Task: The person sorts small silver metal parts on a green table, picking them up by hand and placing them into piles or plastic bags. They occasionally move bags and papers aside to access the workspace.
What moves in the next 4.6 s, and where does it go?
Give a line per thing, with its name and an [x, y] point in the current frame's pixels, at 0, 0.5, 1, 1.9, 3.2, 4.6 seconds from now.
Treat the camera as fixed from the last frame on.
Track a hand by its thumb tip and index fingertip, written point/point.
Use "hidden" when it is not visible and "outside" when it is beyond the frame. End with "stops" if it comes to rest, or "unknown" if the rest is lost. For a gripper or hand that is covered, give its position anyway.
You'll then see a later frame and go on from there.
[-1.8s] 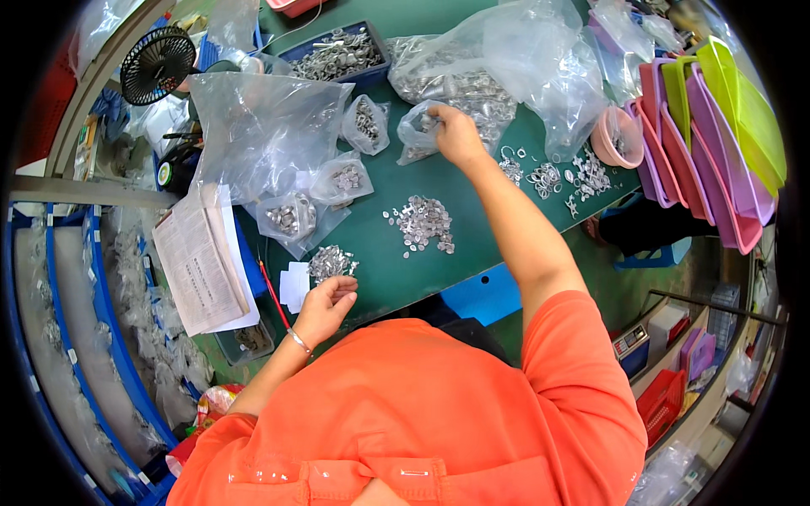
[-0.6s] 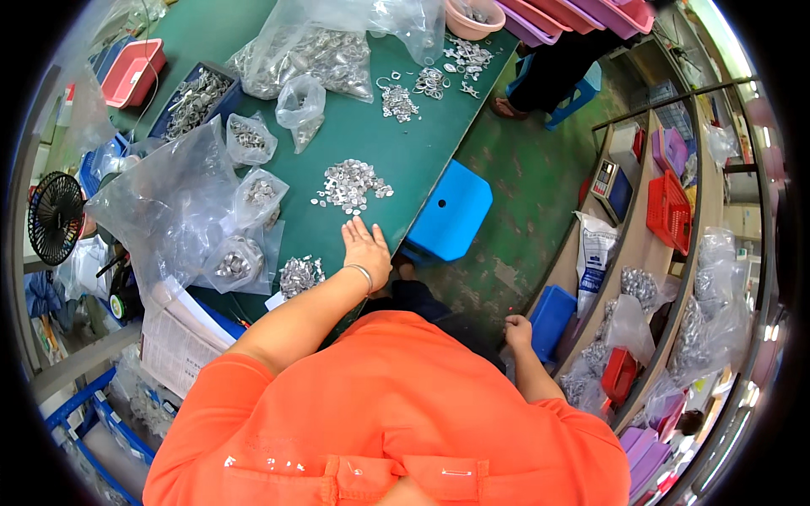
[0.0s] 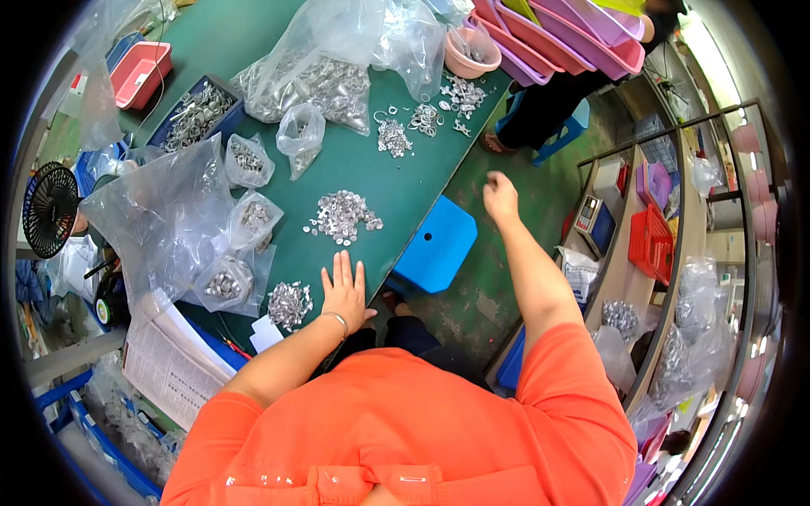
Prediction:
blue plastic stool: [434, 244] [434, 244] [434, 244] [436, 246] [412, 265] hidden
right hand: [488, 187]/[490, 176] [453, 133]/[452, 129] [310, 138]/[299, 132] [453, 215]/[457, 198] [415, 237]/[409, 235] [312, 225]/[309, 222]

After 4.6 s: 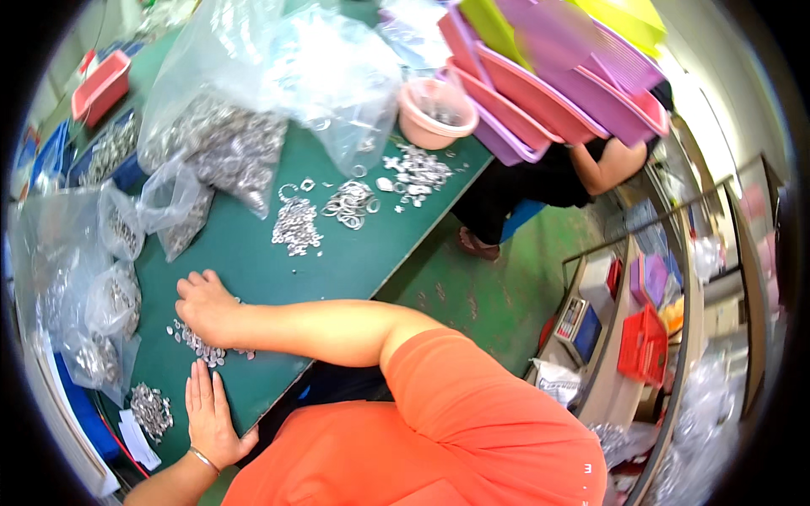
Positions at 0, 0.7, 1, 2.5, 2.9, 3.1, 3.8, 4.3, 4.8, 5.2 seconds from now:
small silver metal part: hidden hidden hidden hidden hidden hidden [198, 339] [161, 319] [175, 154] hidden
left hand: [248, 429]/[215, 375] [234, 421]/[207, 369] [233, 421]/[206, 369] [237, 427]/[207, 374] [244, 421]/[208, 369] [210, 396]/[189, 363] [186, 373]/[180, 352] [177, 361]/[170, 343] [175, 362]/[171, 345] [190, 370]/[177, 347]
right hand: [194, 321]/[192, 316] [198, 298]/[194, 288] [203, 288]/[198, 281] [197, 312]/[195, 309] [205, 308]/[200, 303] [215, 291]/[207, 283] [204, 334]/[197, 330] [170, 314]/[163, 313] [176, 157]/[172, 149] [200, 306]/[184, 293]

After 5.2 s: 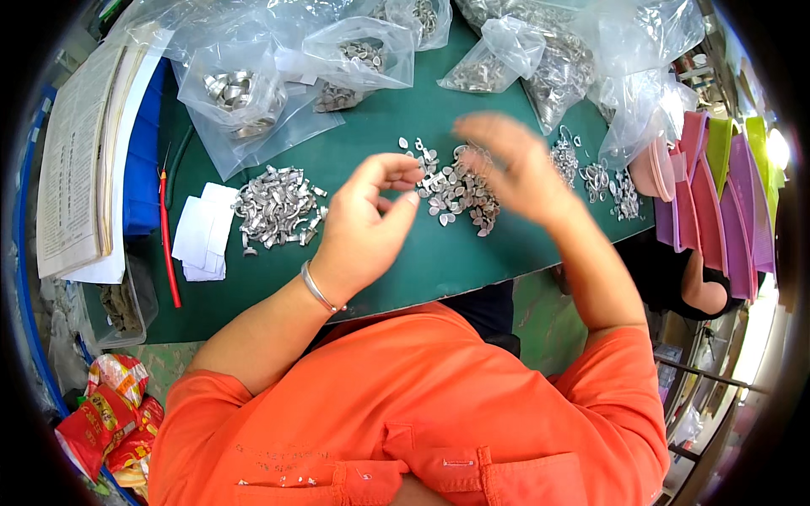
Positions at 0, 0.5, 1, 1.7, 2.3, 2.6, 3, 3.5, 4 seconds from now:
left hand: [413, 199]/[415, 165] [418, 207]/[422, 200] [417, 204]/[422, 198] [410, 222]/[413, 210] [398, 216]/[406, 209] [402, 218]/[414, 196] [427, 253]/[449, 212] [419, 229]/[429, 211] unknown
right hand: [476, 152]/[470, 127] [452, 185]/[455, 171] [548, 74]/[555, 69] [415, 155]/[417, 140] [454, 197]/[457, 176] [451, 212]/[459, 181] [465, 245]/[475, 207] [474, 181]/[476, 171] [555, 173]/[557, 169]

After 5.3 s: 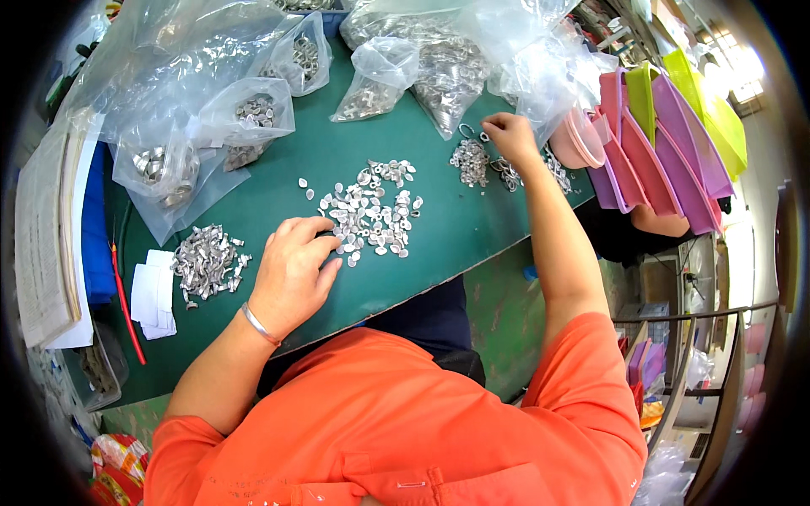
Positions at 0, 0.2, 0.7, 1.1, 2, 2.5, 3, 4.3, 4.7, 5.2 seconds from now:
right hand: [478, 125]/[481, 123] [472, 120]/[481, 118] [481, 130]/[479, 127] [557, 173]/[562, 171] [487, 147]/[487, 143] [525, 159]/[525, 156] [519, 120]/[529, 122] [535, 181]/[534, 171] [539, 167]/[539, 163] [541, 191]/[540, 184]

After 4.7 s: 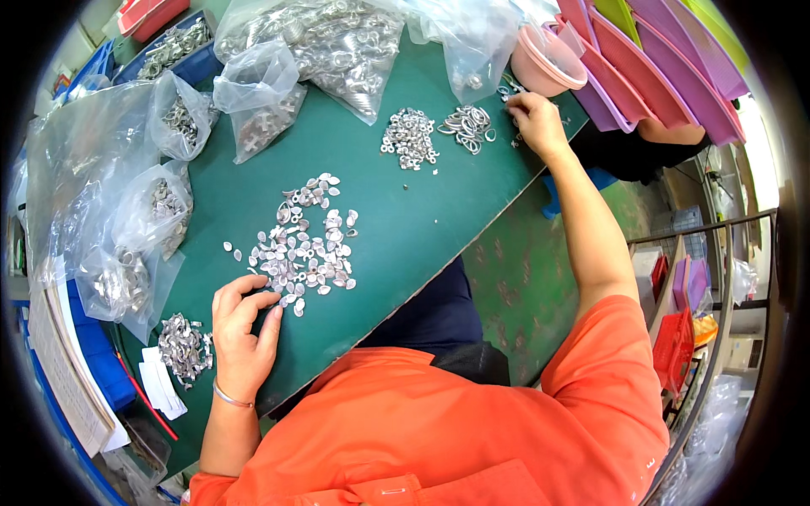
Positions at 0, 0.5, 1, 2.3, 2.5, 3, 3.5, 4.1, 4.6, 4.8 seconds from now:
left hand: [274, 313]/[273, 300] [275, 312]/[273, 300] [304, 327]/[303, 299] [274, 310]/[274, 300] [252, 301]/[252, 294] [191, 302]/[189, 286] [170, 310]/[172, 290] [186, 306]/[188, 287] [191, 307]/[192, 287] [193, 307]/[194, 288]
right hand: [512, 109]/[510, 104] [521, 137]/[518, 129] [345, 289]/[324, 263] [320, 240]/[316, 232] [326, 236]/[324, 231] [318, 271]/[320, 265] [396, 116]/[388, 114] [362, 241]/[357, 229] [380, 233]/[376, 228] [370, 248]/[363, 238]

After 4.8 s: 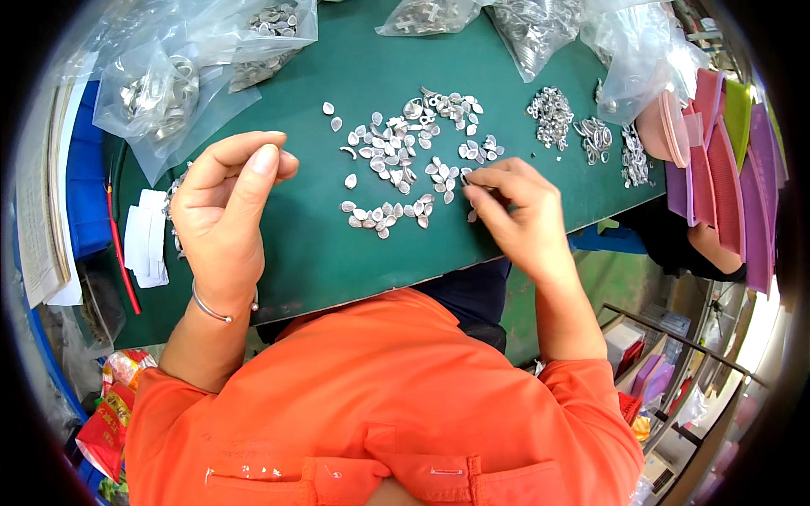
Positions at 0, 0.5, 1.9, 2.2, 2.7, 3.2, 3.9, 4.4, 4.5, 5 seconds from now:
left hand: [261, 156]/[272, 133] [267, 162]/[281, 142] [206, 268]/[193, 251] [137, 345]/[125, 340] [102, 365]/[88, 363] [64, 202]/[34, 206] [61, 182]/[40, 207] [24, 208]/[35, 210] [23, 215]/[37, 208] unknown
right hand: [478, 192]/[477, 179] [539, 157]/[531, 153] [253, 202]/[227, 199] [102, 236]/[65, 237] [67, 246]/[57, 238] unknown

